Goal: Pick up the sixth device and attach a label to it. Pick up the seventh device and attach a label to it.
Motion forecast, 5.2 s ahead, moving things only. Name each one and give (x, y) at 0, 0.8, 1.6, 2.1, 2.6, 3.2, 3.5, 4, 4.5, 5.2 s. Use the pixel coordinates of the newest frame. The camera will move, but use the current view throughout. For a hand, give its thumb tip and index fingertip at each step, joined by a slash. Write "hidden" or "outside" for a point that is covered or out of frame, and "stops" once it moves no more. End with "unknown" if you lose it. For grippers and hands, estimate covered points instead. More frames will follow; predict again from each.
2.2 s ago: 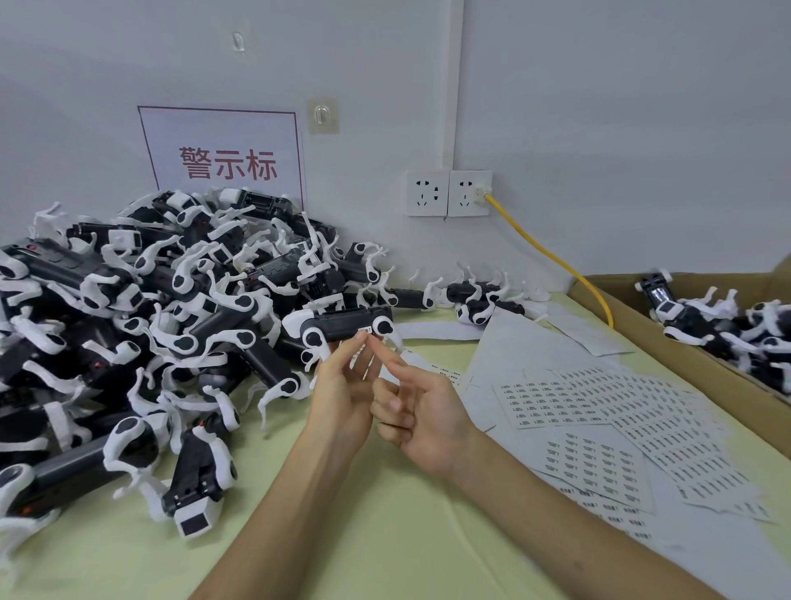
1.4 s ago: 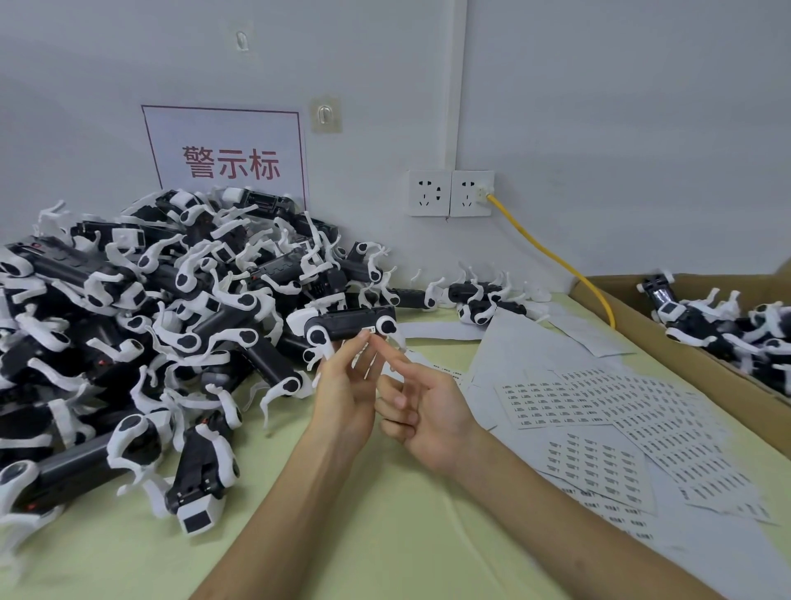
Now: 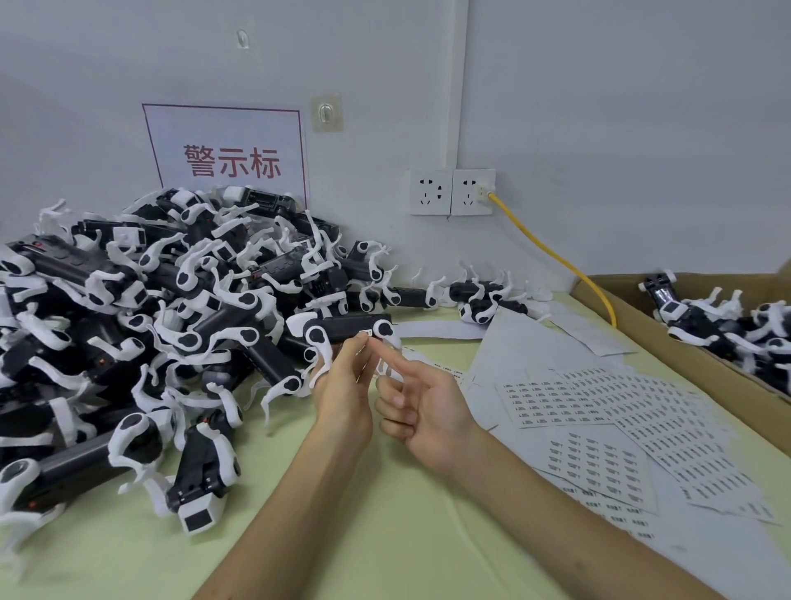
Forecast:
black and white toy robot dog: (346, 328) (375, 328) (371, 323) (370, 324) (372, 324) (550, 267) (763, 283) hidden hidden hidden
black and white toy robot dog: (294, 348) (294, 348) (294, 348) (294, 348) (294, 348) (294, 348) (294, 348) (294, 348) (295, 348) (419, 321)
left hand: (368, 338)/(367, 342) (392, 343)/(388, 347) (389, 333)/(393, 347) (378, 332)/(392, 340) (385, 328)/(393, 339) (396, 352)/(419, 357) (393, 356)/(419, 366) (405, 378)/(420, 379) (419, 404)/(415, 398) (395, 322)/(417, 322)
right hand: (384, 359)/(361, 339) (421, 328)/(410, 310) (408, 332)/(402, 323) (390, 347)/(398, 326) (392, 344)/(392, 322) (586, 273)/(558, 282) (653, 284)/(637, 280) (410, 312)/(399, 306) (319, 343)/(331, 348) (456, 300)/(448, 323)

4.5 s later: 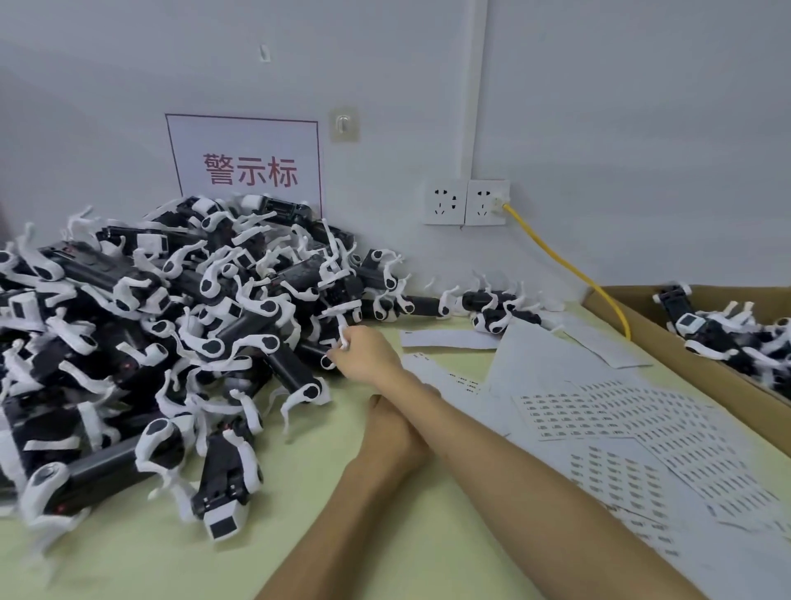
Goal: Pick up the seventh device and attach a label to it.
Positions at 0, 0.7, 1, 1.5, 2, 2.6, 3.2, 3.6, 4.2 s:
black and white toy robot dog: (315, 356) (441, 332) (429, 345) (412, 356) (420, 356) (445, 378) (391, 344) (380, 350) (391, 347)
left hand: (437, 414)/(432, 408) (416, 332)/(437, 333) (417, 343)/(444, 343) (414, 347)/(416, 356) (420, 349)/(438, 351) (439, 354)/(458, 366) (371, 326)/(407, 332) (380, 327)/(394, 340) (390, 328)/(410, 349)
right hand: (336, 351)/(348, 357) (475, 311)/(467, 333) (461, 341)/(446, 359) (460, 333)/(448, 332) (433, 351)/(432, 352) (445, 338)/(424, 355) (455, 368)/(464, 368) (443, 410)/(454, 384) (460, 386)/(446, 343)

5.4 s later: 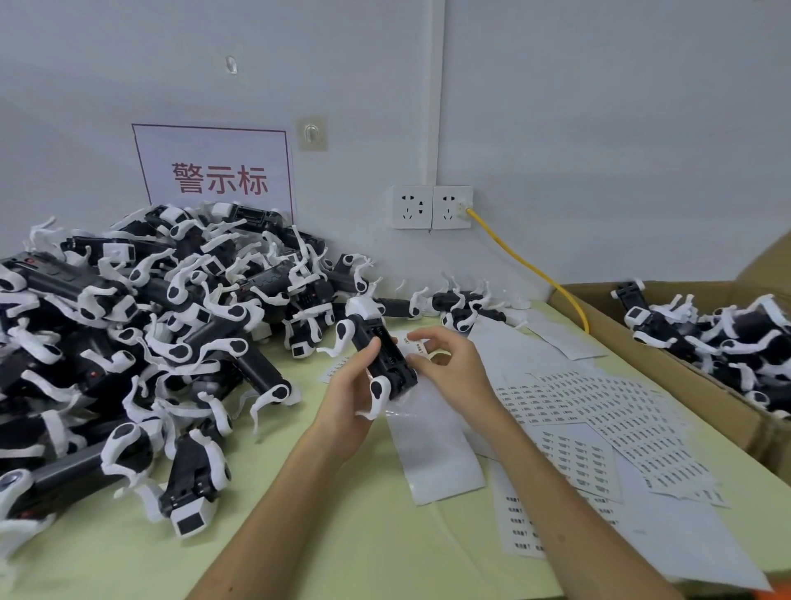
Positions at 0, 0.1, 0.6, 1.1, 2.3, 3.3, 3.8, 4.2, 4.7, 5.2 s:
black and white toy robot dog: (382, 354) (375, 353) (379, 353) (378, 354) (366, 351) (397, 361) (391, 356) (393, 358) (357, 346) (352, 330)
narrow white label sheet: (429, 427) (427, 427) (417, 429) (415, 428) (388, 442) stops
small printed sticker label: (421, 348) (420, 349) (421, 352) hidden (423, 346) (415, 350) (410, 345) (411, 346) (415, 327) (364, 332)
left hand: (385, 336)/(410, 348) (378, 335)/(402, 347) (380, 333)/(406, 343) (385, 336)/(409, 348) (379, 340)/(383, 341) (401, 354)/(415, 348) (394, 344)/(413, 343) (397, 349)/(414, 347) (368, 339)/(370, 343) (359, 334)/(374, 339)
right hand: (408, 356)/(406, 338) (406, 357)/(405, 340) (405, 352)/(411, 345) (414, 351)/(412, 356) (431, 348)/(426, 334) (421, 350)/(418, 334) (417, 344)/(410, 347) (417, 345)/(414, 351) (426, 337)/(414, 332) (386, 367)/(361, 338)

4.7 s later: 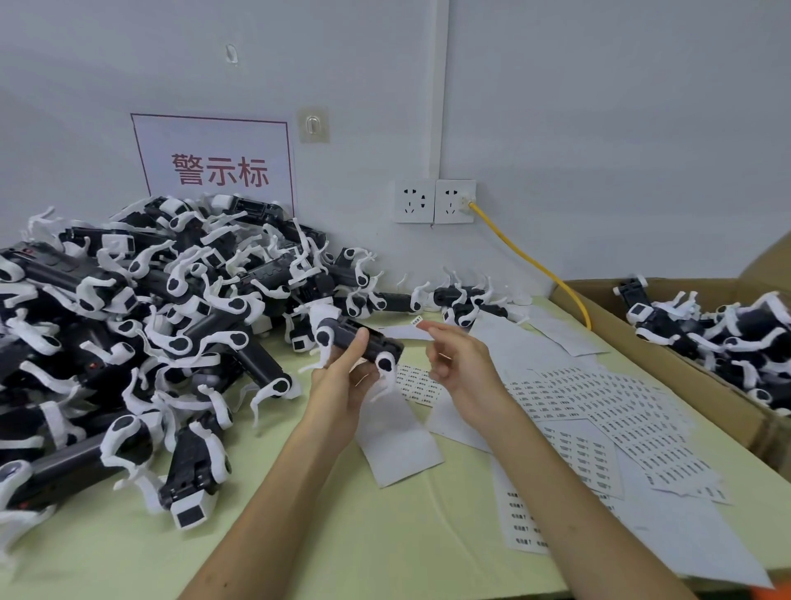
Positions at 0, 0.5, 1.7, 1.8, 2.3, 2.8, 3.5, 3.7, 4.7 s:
black and white toy robot dog: (358, 340) (353, 323) (341, 326) (340, 326) (337, 329) (334, 331) (324, 328) (325, 329) (358, 323)
small printed sticker label: (417, 322) (365, 326) (359, 331) (359, 331) (358, 334) (356, 336) hidden hidden hidden
left hand: (370, 333)/(371, 337) (361, 327)/(376, 333) (362, 332)/(366, 340) (360, 333)/(364, 339) (358, 338)/(345, 348) (352, 336)/(334, 339) (343, 337)/(335, 342) (343, 334)/(338, 342) (366, 329)/(374, 349)
right hand: (428, 332)/(416, 327) (387, 361)/(362, 332) (375, 370)/(353, 338) (374, 369)/(353, 339) (375, 366)/(351, 340) (373, 366)/(350, 340) (379, 365)/(355, 344) (393, 358)/(368, 348) (383, 342)/(385, 328)

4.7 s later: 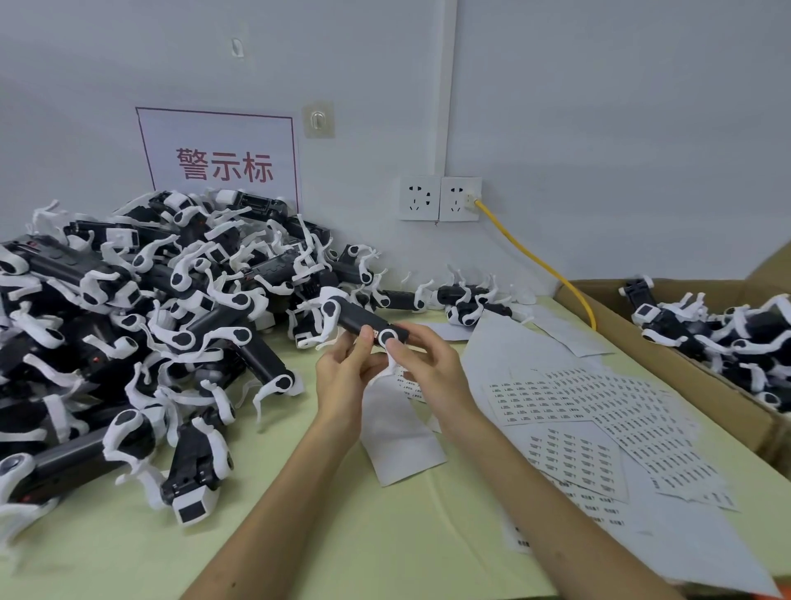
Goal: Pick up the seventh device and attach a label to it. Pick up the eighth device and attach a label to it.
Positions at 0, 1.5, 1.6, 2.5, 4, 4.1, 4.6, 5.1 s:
black and white toy robot dog: (362, 320) (426, 333) (484, 297) hidden hidden hidden hidden hidden
black and white toy robot dog: (262, 359) (262, 359) (262, 359) (262, 359) (289, 347) (285, 343) (310, 343) (384, 330)
left hand: (370, 327)/(378, 347) (402, 362)/(415, 360) (393, 360)/(411, 360) (355, 348)/(370, 345) (324, 335)/(343, 352) (319, 329)/(326, 355) (324, 367)/(338, 342) (351, 345)/(352, 319)
right hand: (387, 339)/(390, 325) (455, 324)/(445, 342) (522, 297)/(498, 310) (492, 331)/(481, 333) (432, 369)/(419, 376) (432, 370)/(418, 376) (431, 370)/(417, 378) (397, 385)/(410, 315)

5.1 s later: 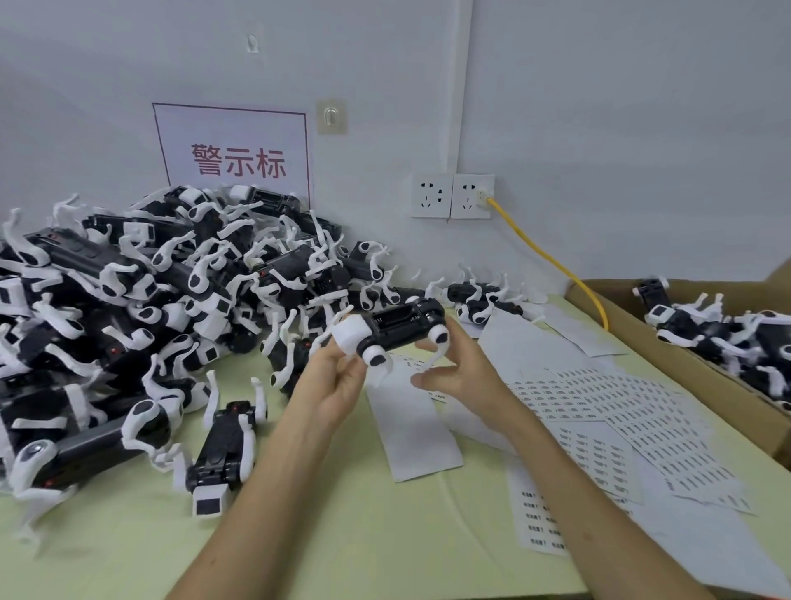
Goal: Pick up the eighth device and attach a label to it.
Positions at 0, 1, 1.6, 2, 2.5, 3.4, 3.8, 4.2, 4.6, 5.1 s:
black and white toy robot dog: (395, 327) (437, 303) (411, 341) (430, 356) (403, 340) (357, 331) (376, 340) (368, 327) (385, 328) (398, 342)
narrow white label sheet: (410, 422) (410, 422) (410, 422) (410, 422) (410, 422) (414, 429) (426, 447) (438, 404) (445, 405) (450, 411)
left hand: (362, 340)/(363, 315) (389, 321)/(407, 329) (399, 329)/(425, 339) (417, 348)/(435, 356) (385, 325)/(419, 334) (342, 311)/(365, 322) (362, 319)/(385, 334) (352, 306)/(385, 318) (372, 305)/(404, 326) (390, 317)/(423, 325)
right hand: (408, 381)/(421, 312) (417, 349)/(457, 313) (412, 349)/(415, 328) (421, 333)/(431, 340) (422, 344)/(409, 319) (405, 417)/(408, 373) (405, 371)/(413, 362) (436, 350)/(436, 325) (440, 336)/(443, 323) (435, 337)/(439, 322)

